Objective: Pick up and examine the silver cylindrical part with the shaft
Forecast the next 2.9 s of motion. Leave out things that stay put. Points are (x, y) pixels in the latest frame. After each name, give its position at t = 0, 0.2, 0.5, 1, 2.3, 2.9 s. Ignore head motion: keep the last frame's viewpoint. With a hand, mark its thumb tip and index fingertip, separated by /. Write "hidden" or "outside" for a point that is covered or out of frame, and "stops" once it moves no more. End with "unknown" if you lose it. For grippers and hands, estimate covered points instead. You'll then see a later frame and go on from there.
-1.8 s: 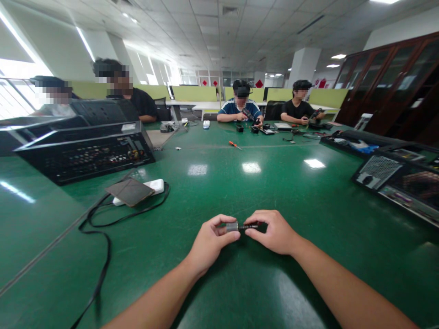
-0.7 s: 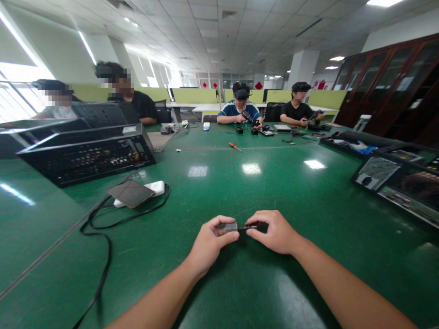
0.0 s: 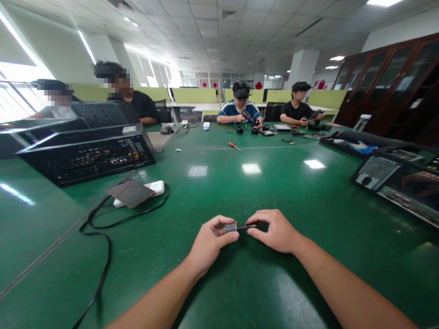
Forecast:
left hand: (240, 236)/(233, 224) (240, 235)/(234, 223) (240, 235)/(233, 223) (238, 233)/(232, 221) (236, 230)/(230, 220) (235, 229)/(231, 219)
right hand: (250, 231)/(246, 229) (250, 231)/(246, 228) (251, 231)/(246, 228) (253, 229)/(248, 226) (255, 226)/(250, 223) (258, 226)/(252, 222)

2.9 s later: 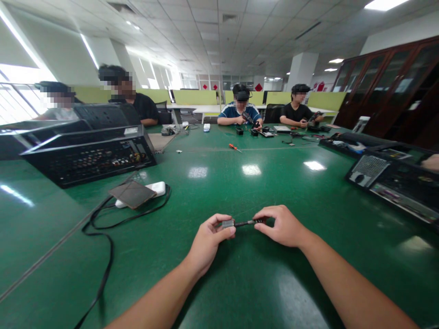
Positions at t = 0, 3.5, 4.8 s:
right hand: (259, 226)/(253, 223) (190, 294)/(189, 274) (236, 225)/(235, 224)

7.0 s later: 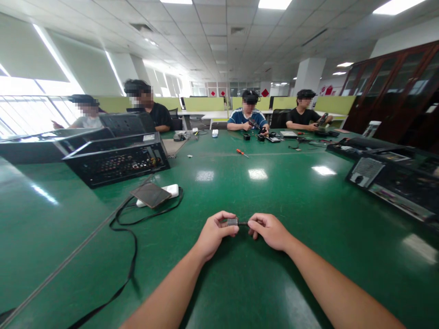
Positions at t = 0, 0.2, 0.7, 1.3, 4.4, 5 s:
silver cylindrical part with dark shaft: (237, 222) (236, 222) (235, 221) (234, 220) (178, 284) (244, 220)
left hand: (239, 229)/(235, 218) (239, 229)/(235, 218) (238, 228)/(233, 217) (237, 226)/(232, 215) (192, 290)/(189, 276) (247, 228)/(241, 217)
right hand: (248, 224)/(248, 229) (248, 223)/(249, 229) (250, 222)/(251, 228) (252, 220)/(253, 227) (187, 239)/(185, 238) (251, 226)/(247, 213)

